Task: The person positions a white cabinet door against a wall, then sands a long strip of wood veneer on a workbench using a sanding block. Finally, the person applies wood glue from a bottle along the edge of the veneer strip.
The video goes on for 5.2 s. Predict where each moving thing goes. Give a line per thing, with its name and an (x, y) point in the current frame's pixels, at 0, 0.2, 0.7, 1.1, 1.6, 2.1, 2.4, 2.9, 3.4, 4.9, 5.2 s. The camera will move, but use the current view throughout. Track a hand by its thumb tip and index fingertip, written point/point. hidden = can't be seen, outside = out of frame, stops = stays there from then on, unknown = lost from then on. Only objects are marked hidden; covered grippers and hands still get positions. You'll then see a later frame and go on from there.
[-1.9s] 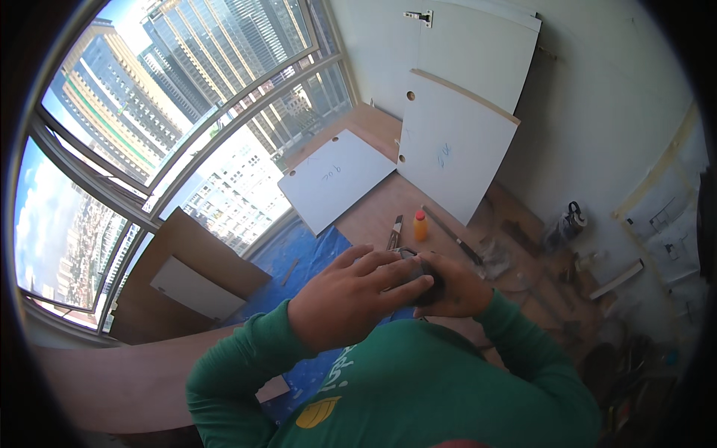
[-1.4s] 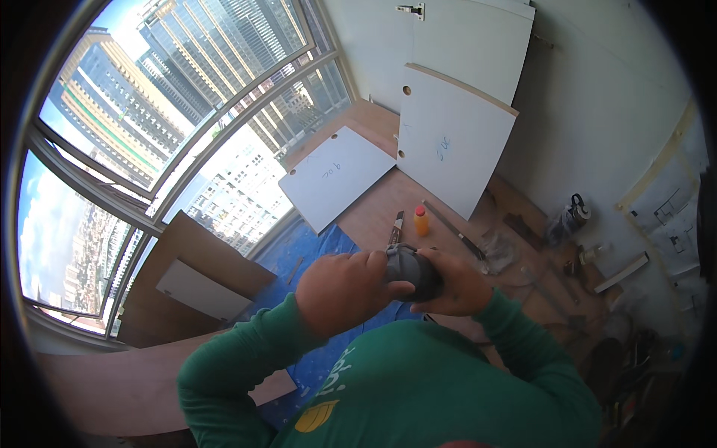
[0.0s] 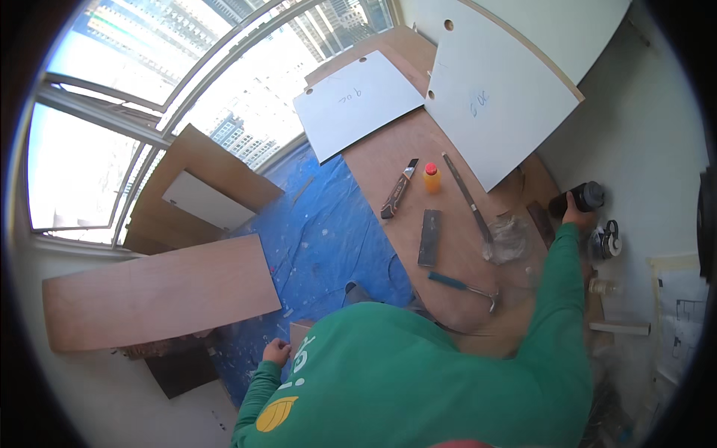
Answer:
left hand: (289, 346)/(285, 346) (297, 323)/(296, 326) (353, 254)/(366, 250) (262, 248)/(278, 256) (208, 248)/(222, 238) (232, 257)/(239, 256) (175, 195)/(186, 196) (118, 95)/(124, 94) (231, 77)/(234, 79) (249, 174)/(248, 178) (255, 167)/(255, 170)
right hand: (567, 188)/(586, 199) (570, 188)/(586, 205) (347, 273)/(342, 255) (200, 180)/(210, 150) (279, 242)/(293, 243) (359, 247)/(368, 248) (335, 186)/(342, 188) (370, 190)/(373, 196) (317, 213)/(321, 221) (176, 52)/(192, 52) (171, 51)/(187, 52)

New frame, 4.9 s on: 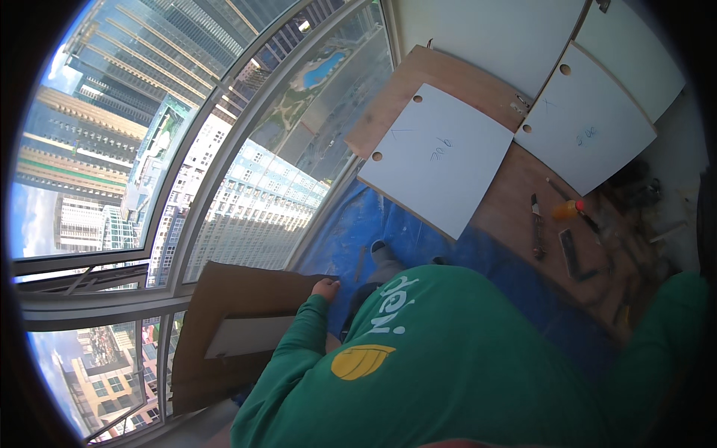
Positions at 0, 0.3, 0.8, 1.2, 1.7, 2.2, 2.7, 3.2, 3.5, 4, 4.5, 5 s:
left hand: (339, 282)/(335, 285) (347, 271)/(342, 273) (339, 279)/(335, 281) (345, 274)/(342, 279) (340, 290)/(337, 291) (343, 261)/(340, 262) (339, 261)/(335, 261) (334, 265)/(331, 264) (338, 269)/(334, 269) (351, 241)/(353, 246) (405, 208)/(405, 217) (415, 202)/(420, 210)
right hand: (666, 207)/(651, 197) (673, 209)/(659, 202) (679, 208)/(666, 206) (693, 205)/(681, 207) (496, 296)/(499, 296) (484, 315)/(485, 319) (494, 305)/(498, 304) (497, 292)/(498, 295) (491, 304)/(493, 307) (503, 297)/(504, 301) (527, 308)/(527, 311) (525, 323)/(526, 326)

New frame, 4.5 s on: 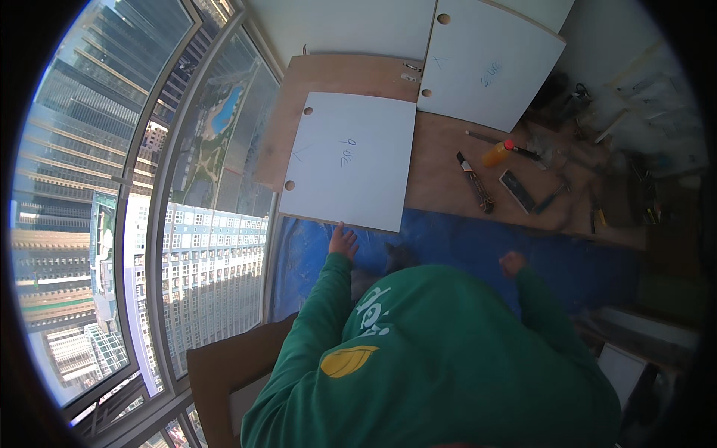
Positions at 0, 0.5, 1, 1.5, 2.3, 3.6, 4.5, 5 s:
white cabinet door marked 9 UC: (351, 158) (351, 158) (344, 155) (333, 144) (303, 121) (304, 137) (493, 71) (382, 13)
left hand: (338, 222)/(344, 228) (345, 212)/(355, 216) (340, 206)/(342, 205) (325, 175)/(322, 178) (273, 116)/(270, 120) (251, 192)/(260, 187) (358, 47)/(352, 45) (285, 0)/(279, 2)
right hand: (500, 260)/(502, 263) (505, 274)/(508, 276) (498, 266)/(501, 275) (483, 267)/(486, 271) (466, 288)/(466, 285) (366, 116)/(364, 107) (614, 110)/(604, 78) (473, 19)/(480, 15)

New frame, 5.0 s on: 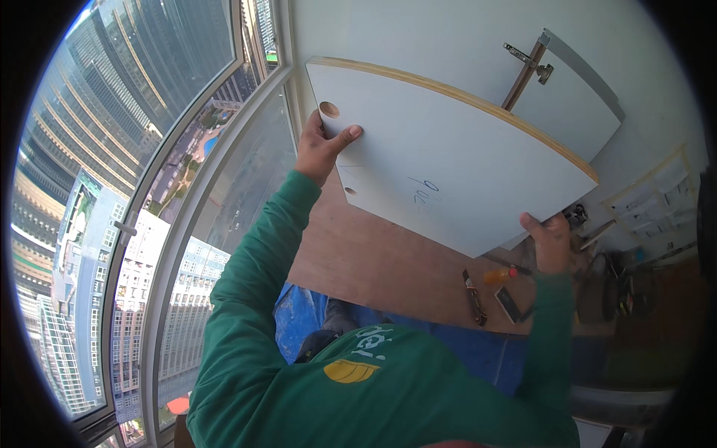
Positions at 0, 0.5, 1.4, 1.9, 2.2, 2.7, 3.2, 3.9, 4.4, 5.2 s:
white cabinet door marked 9 UC: (443, 162) (376, 99) (375, 113) (378, 113) (376, 113) (383, 113) stops
black and orange utility knife: (474, 298) (474, 298) (474, 298) (474, 298) (474, 298) (474, 298) (474, 298) (474, 298) (468, 307) (501, 317)
left hand: (360, 125)/(346, 112) (324, 75)/(311, 70) (338, 84)/(325, 82) (342, 84)/(330, 82) (343, 85)/(329, 83) (322, 92)/(304, 85) (341, 244)/(342, 252) (327, 301)/(313, 309) (305, 334)/(297, 334) (292, 371)/(290, 368)
right hand: (525, 212)/(530, 199) (437, 117)/(444, 116) (433, 123)/(439, 123) (434, 123)/(440, 123) (432, 122)/(439, 123) (406, 156)/(420, 151) (415, 403)/(419, 413) (444, 402)/(445, 406) (461, 335)/(469, 332) (494, 330)/(503, 319)

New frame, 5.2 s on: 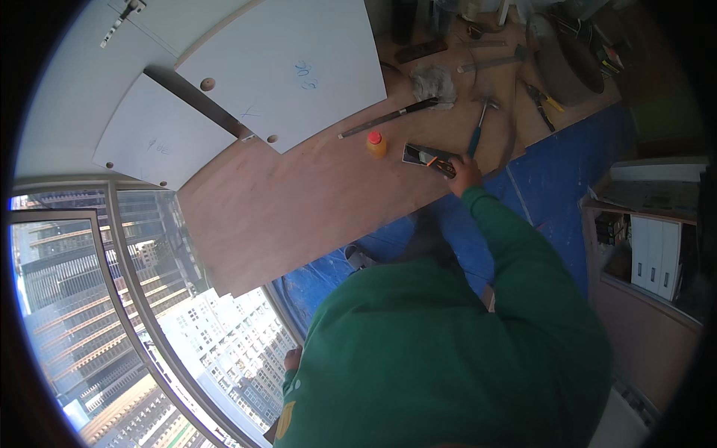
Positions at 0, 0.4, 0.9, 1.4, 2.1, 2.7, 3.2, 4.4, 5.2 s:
black and orange utility knife: (437, 164) (431, 169) (481, 115) (485, 84) (471, 99) (499, 96) (486, 95) stops
dark rectangular sanding block: (426, 156) (425, 157) (470, 102) (483, 61) stops
hammer with teal handle: (478, 128) (478, 128) (478, 128) (478, 128) (457, 128) (457, 91) stops
long wood veneer strip: (512, 125) (512, 125) (512, 125) (512, 125) (512, 125) (512, 125) (516, 106) (499, 48) (511, 145)
left hand: (304, 347)/(303, 344) (339, 325)/(337, 328) (348, 334)/(347, 339) (336, 338)/(334, 343) unknown
right hand: (444, 180)/(447, 161) (443, 179)/(441, 154) (470, 126)/(473, 125) (478, 72)/(482, 83) (463, 116)/(470, 114) (476, 104)/(485, 106) (499, 108)/(510, 113) (552, 18)/(539, 11) unknown

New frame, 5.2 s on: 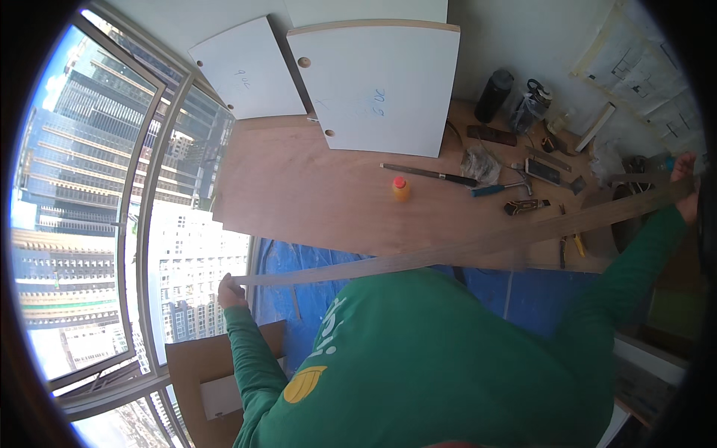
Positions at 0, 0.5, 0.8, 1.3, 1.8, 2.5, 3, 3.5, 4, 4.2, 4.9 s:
long wood veneer strip: (470, 249) (421, 258) (347, 242) (241, 233) (261, 232) (313, 249) (285, 224) (312, 239) (331, 209) (354, 200) (398, 211)
left hand: (229, 281)/(226, 272) (236, 267)/(237, 261) (225, 243)/(224, 244) (204, 213)/(206, 212) (215, 209)/(218, 209) (200, 202)/(203, 202) (321, 231)/(329, 210) (279, 231)/(285, 215) (259, 202)/(259, 186) (267, 195)/(264, 178) (294, 205)/(295, 181)

